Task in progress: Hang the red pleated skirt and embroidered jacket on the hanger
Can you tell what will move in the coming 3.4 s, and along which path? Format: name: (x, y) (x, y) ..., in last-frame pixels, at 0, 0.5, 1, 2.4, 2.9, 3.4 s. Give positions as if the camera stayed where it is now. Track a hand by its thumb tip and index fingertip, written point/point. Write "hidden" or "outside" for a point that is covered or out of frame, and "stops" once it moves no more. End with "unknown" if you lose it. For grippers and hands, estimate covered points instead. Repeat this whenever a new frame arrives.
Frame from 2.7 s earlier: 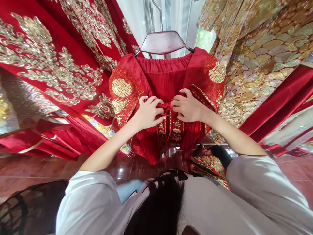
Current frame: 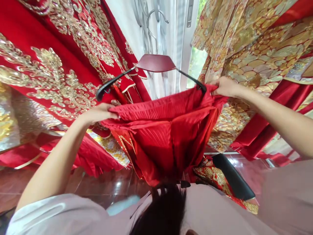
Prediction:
red pleated skirt with gold embroidery: (164, 134) (168, 154) (168, 150) (171, 127) (172, 127) hidden
right hand: (214, 91)/(209, 87) (204, 110)/(197, 113) unknown

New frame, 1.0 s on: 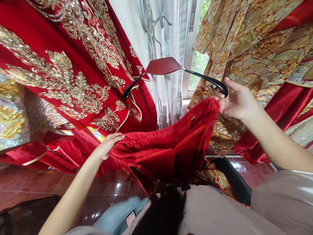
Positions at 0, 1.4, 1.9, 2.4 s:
red pleated skirt with gold embroidery: (169, 150) (172, 127) (174, 127) hidden
left hand: (126, 136)/(125, 135) (172, 102)/(172, 103) (197, 66)/(190, 73) (192, 64)/(187, 68)

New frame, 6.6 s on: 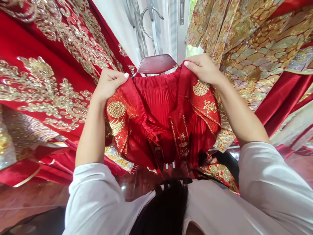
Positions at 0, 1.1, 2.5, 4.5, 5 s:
maroon hanger with metal hook: (156, 64) (158, 64) (147, 63) (159, 63) (158, 65)
left hand: (130, 75)/(120, 87) (131, 84)/(131, 94) (181, 61)/(174, 61) (125, 74)/(135, 84) (135, 81)/(124, 77)
right hand: (181, 61)/(194, 71) (192, 64)/(208, 70) (189, 100)/(190, 96) unknown

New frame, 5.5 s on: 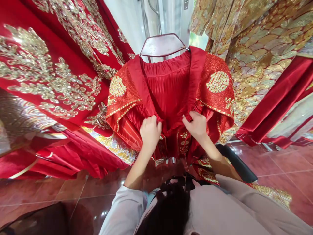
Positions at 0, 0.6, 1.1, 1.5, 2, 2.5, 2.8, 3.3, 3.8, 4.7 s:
left hand: (157, 122)/(156, 124) (170, 134)/(165, 130) (171, 144)/(174, 143) (171, 145)/(173, 145) (173, 141)/(172, 140) (168, 136)/(170, 137) (171, 134)/(172, 136) (173, 138)/(174, 139) (168, 136)/(170, 138) (174, 137)/(178, 140)
right hand: (182, 118)/(187, 124) (179, 121)/(185, 127) (172, 144)/(171, 145) (171, 143)/(172, 147) (170, 127)/(172, 132) (167, 129)/(170, 135) (167, 117)/(167, 123) (169, 116)/(167, 121) (171, 128)/(172, 133) (176, 132)/(177, 139)

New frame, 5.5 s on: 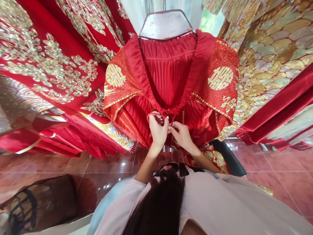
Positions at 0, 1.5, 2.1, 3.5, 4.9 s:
red pleated skirt with gold embroidery: (170, 95) (170, 97) (170, 99) (165, 103) (167, 101)
left hand: (167, 117)/(162, 116) (143, 101)/(138, 104) (166, 101)/(157, 99) (138, 65)/(132, 71) (155, 71)/(149, 73)
right hand: (169, 128)/(168, 131) (198, 109)/(198, 97) (180, 93)/(181, 89) (190, 90)/(186, 89) (175, 62)/(177, 65)

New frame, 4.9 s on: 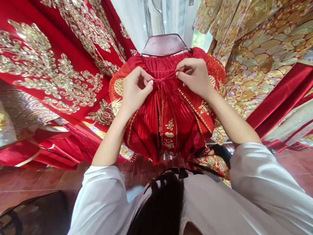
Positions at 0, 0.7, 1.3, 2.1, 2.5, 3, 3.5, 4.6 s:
red pleated skirt with gold embroidery: (166, 108) (164, 108) (167, 108) (167, 107) (166, 107) (166, 106) (171, 96) (171, 96)
left hand: (155, 82)/(150, 83) (140, 63)/(136, 54) unknown
right hand: (173, 74)/(174, 76) (206, 59)/(208, 50) (200, 58)/(200, 62) (210, 50)/(222, 60) (218, 51)/(215, 66) (204, 54)/(208, 65) (212, 140)/(210, 135) (208, 147)/(196, 144)

